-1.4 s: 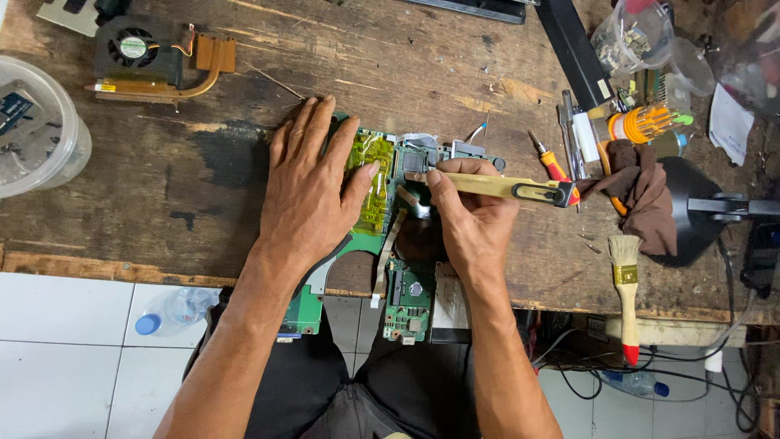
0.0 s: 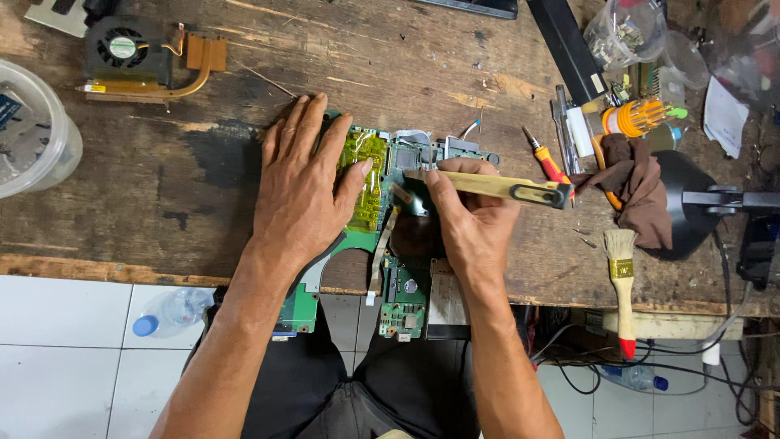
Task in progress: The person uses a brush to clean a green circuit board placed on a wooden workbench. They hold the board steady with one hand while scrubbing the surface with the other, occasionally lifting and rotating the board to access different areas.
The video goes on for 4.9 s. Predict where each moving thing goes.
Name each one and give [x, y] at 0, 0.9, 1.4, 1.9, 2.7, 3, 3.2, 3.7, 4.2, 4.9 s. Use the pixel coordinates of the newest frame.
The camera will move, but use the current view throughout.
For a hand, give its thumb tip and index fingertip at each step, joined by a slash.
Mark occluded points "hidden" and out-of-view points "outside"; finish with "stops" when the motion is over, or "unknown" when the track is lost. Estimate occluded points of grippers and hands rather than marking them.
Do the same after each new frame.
yellow and black utility knife: [490, 185] [484, 223] [468, 237] [463, 232] stops
right hand: [429, 170]/[439, 169] [440, 190]/[439, 177] [433, 204]/[436, 197] stops

